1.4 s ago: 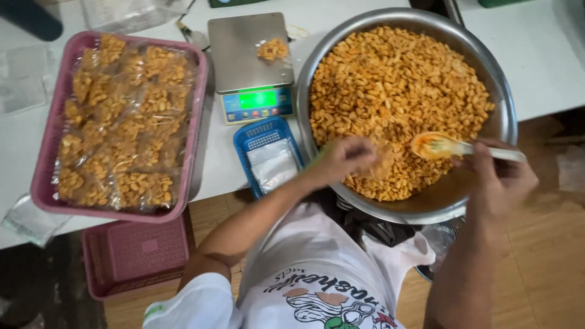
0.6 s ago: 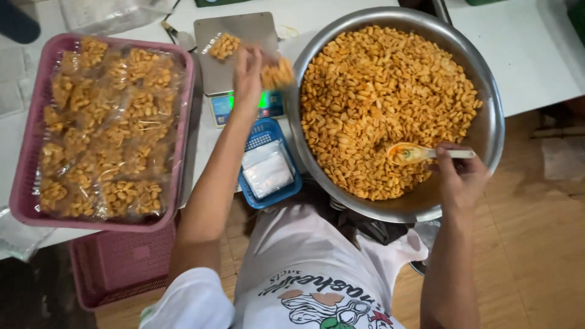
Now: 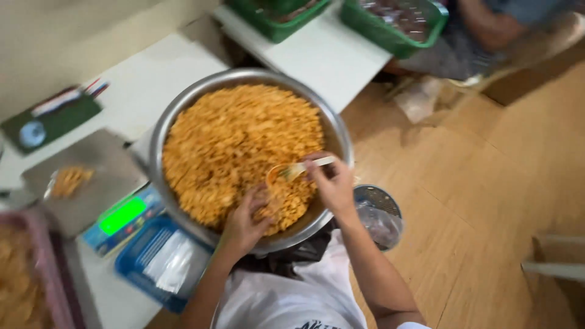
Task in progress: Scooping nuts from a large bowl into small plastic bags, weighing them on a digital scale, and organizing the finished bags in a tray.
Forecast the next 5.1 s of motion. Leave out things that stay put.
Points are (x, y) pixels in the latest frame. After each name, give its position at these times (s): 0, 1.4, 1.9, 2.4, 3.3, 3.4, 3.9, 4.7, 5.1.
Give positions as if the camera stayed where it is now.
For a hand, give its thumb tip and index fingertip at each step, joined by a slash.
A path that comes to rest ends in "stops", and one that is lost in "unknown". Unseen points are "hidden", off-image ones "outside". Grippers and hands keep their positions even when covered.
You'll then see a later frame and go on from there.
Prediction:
white plastic spoon: (294, 170) (303, 191) (301, 198) (299, 199) (301, 145) (292, 148) (285, 185) (255, 178) (285, 165)
small clear bag of nuts: hidden hidden hidden hidden hidden hidden (200, 228) (256, 199) (247, 203)
right hand: (307, 164)/(307, 159) (299, 196)/(297, 191) (298, 198)/(297, 195) (294, 200)/(292, 197) (302, 142)/(300, 138) (286, 148)/(284, 145) (281, 190)/(281, 184) (264, 182)/(259, 183) (294, 159)/(296, 156)

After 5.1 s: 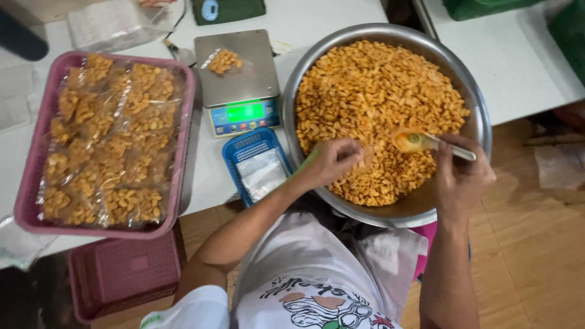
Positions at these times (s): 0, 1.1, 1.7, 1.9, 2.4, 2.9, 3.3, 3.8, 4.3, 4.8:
white plastic spoon: (430, 143) (387, 169) (397, 157) (385, 168) (401, 151) (411, 145) (387, 180) (397, 166) (404, 162) (407, 166)
small clear bag of nuts: (360, 157) (255, 59) (255, 59) (255, 59) (255, 59) (255, 59) (255, 59) (269, 87) (343, 180) (329, 189)
small clear bag of nuts: hidden hidden hidden (271, 154) (348, 174) (361, 166) (290, 115) (216, 61) stops
left hand: (361, 156)/(361, 158) (116, 71)/(117, 65) (263, 164)/(262, 163) (268, 156)/(270, 145) (350, 176)/(346, 169) (362, 167)/(363, 157) (240, 51)/(238, 51) (247, 63)/(253, 65) (343, 205)/(348, 170) (322, 189)/(328, 189)
right hand: (445, 140)/(447, 139) (392, 164)/(391, 163) (392, 160)/(389, 154) (383, 167)/(383, 163) (407, 145)/(407, 143) (420, 147)/(419, 142) (396, 178)/(394, 173) (410, 161)/(408, 159) (415, 156)/(416, 153) (425, 166)/(425, 162)

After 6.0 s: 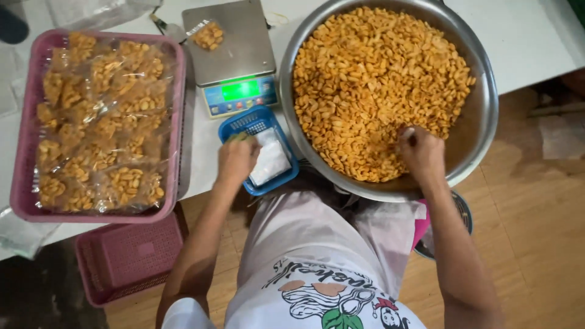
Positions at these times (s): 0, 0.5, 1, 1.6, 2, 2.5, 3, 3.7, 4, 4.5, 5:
white plastic spoon: (407, 137) (397, 142) (390, 123) (425, 117) (413, 137) (395, 146) (405, 148) (386, 146) (390, 138) (383, 127) (411, 123)
small clear bag of nuts: (207, 36) (207, 36) (207, 36) (207, 36) (207, 36) (222, 71) hidden hidden hidden hidden hidden
small clear bag of nuts: hidden (320, 141) (365, 145) (368, 141) (283, 48) (254, 46) stops
small clear bag of nuts: hidden hidden hidden hidden hidden hidden hidden (261, 136) (321, 141) (355, 148) (363, 145)
left hand: (263, 150)/(258, 147) (330, 144)/(327, 143) (363, 149)/(360, 130) (372, 153)/(372, 142) (287, 40)/(282, 39) (197, 48)/(198, 54) (157, 121)/(143, 128) (257, 136)/(261, 126) (329, 146)/(322, 150) (358, 147)/(356, 137) (359, 155)/(366, 133)
right hand: (403, 136)/(405, 137) (403, 137)/(405, 135) (396, 124)/(391, 121) (442, 109)/(442, 107) (428, 129)/(427, 126) (407, 139)/(407, 135) (420, 141)/(418, 136) (381, 146)/(382, 143) (397, 131)/(397, 128) (380, 128)/(374, 125) (413, 116)/(413, 112)

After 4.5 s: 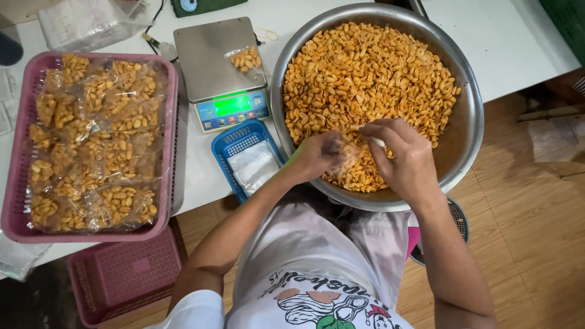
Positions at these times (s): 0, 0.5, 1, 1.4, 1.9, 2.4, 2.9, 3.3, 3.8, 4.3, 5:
white plastic spoon: (370, 136) (399, 131) (413, 130) (421, 129) (391, 149) (405, 158) (401, 130) (382, 152) (385, 127) (376, 148) (375, 123)
small clear bag of nuts: (346, 157) (354, 154) (355, 154) (342, 146) (199, 57) stops
small clear bag of nuts: hidden hidden hidden hidden hidden hidden hidden (274, 142) (331, 152) (323, 136) (350, 147)
left hand: (348, 156)/(346, 146) (350, 163)/(356, 142) (353, 172)/(353, 141) (345, 144)/(344, 147) (231, 81)/(240, 55) (77, 119)/(74, 107) (258, 164)/(254, 160) (276, 152)/(276, 140) (334, 152)/(331, 146) (325, 142)/(320, 136) (348, 154)/(346, 134)
right hand: (367, 137)/(361, 135) (400, 124)/(400, 120) (427, 121)/(427, 120) (436, 121)/(441, 119) (404, 141)/(405, 139) (416, 148)/(419, 145) (403, 128)/(405, 127) (377, 150)/(378, 147) (391, 120)/(392, 117) (370, 148)/(369, 144) (385, 122)/(381, 119)

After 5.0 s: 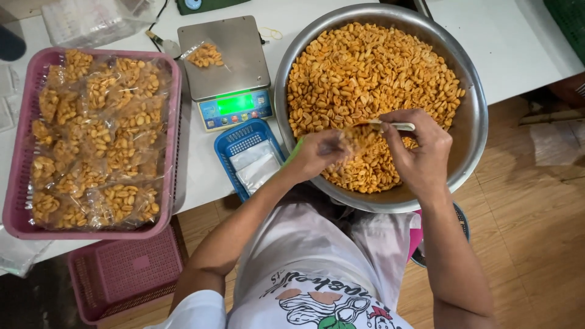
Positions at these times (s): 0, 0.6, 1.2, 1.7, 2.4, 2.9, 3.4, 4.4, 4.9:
white plastic spoon: (379, 125) (402, 123) (422, 124) (390, 150) (378, 156) (394, 141) (392, 156) (379, 152) (382, 129)
small clear bag of nuts: (205, 56) (205, 56) (205, 56) (205, 56) (292, 113) (347, 156) hidden hidden hidden
small clear bag of nuts: (353, 148) (356, 151) (362, 150) (241, 58) stops
small clear bag of nuts: hidden hidden hidden hidden hidden hidden hidden (289, 163) (343, 151)
left hand: (351, 155)/(349, 135) (357, 166)/(361, 136) (360, 159)/(360, 155) (239, 82)/(247, 57) (298, 120)/(286, 108) (347, 174)/(347, 145) (78, 186)/(72, 184) (293, 155)/(292, 155) (353, 158)/(350, 144)
right hand: (389, 124)/(386, 120) (414, 113)/(415, 111) (440, 116)/(443, 112) (402, 142)/(400, 140) (386, 152)/(387, 149) (408, 139)/(408, 140) (404, 149)/(406, 147) (386, 144)/(387, 141) (388, 127)/(388, 125)

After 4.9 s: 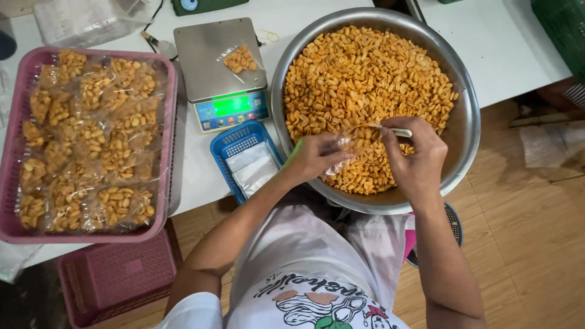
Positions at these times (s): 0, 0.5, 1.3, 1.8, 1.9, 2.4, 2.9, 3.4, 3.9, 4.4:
white plastic spoon: (379, 131) (386, 132) (375, 157) (388, 165) (392, 165) (397, 134) (379, 154) (379, 136) (398, 132) (405, 144)
small clear bag of nuts: (239, 59) (239, 59) (239, 59) (154, 87) hidden hidden hidden hidden hidden hidden
small clear bag of nuts: (341, 153) (362, 150) (258, 94) (199, 62) stops
small clear bag of nuts: hidden hidden hidden hidden hidden hidden (269, 163) (341, 159) (356, 156) (291, 74)
left hand: (351, 159)/(347, 146) (357, 164)/(360, 141) (216, 64)/(219, 66) (132, 83)/(134, 72) (70, 109)/(83, 103) (257, 169)/(249, 159) (267, 155)/(268, 144) (345, 164)/(340, 152) (351, 170)/(355, 148) (286, 74)/(289, 72)
right hand: (386, 129)/(385, 127) (397, 137)/(391, 136) (383, 150)/(384, 148) (397, 157)/(397, 150) (403, 157)/(401, 151) (405, 136)/(407, 130) (376, 154)/(376, 150) (383, 131)/(383, 131) (408, 127)/(408, 125) (418, 135)/(420, 135)

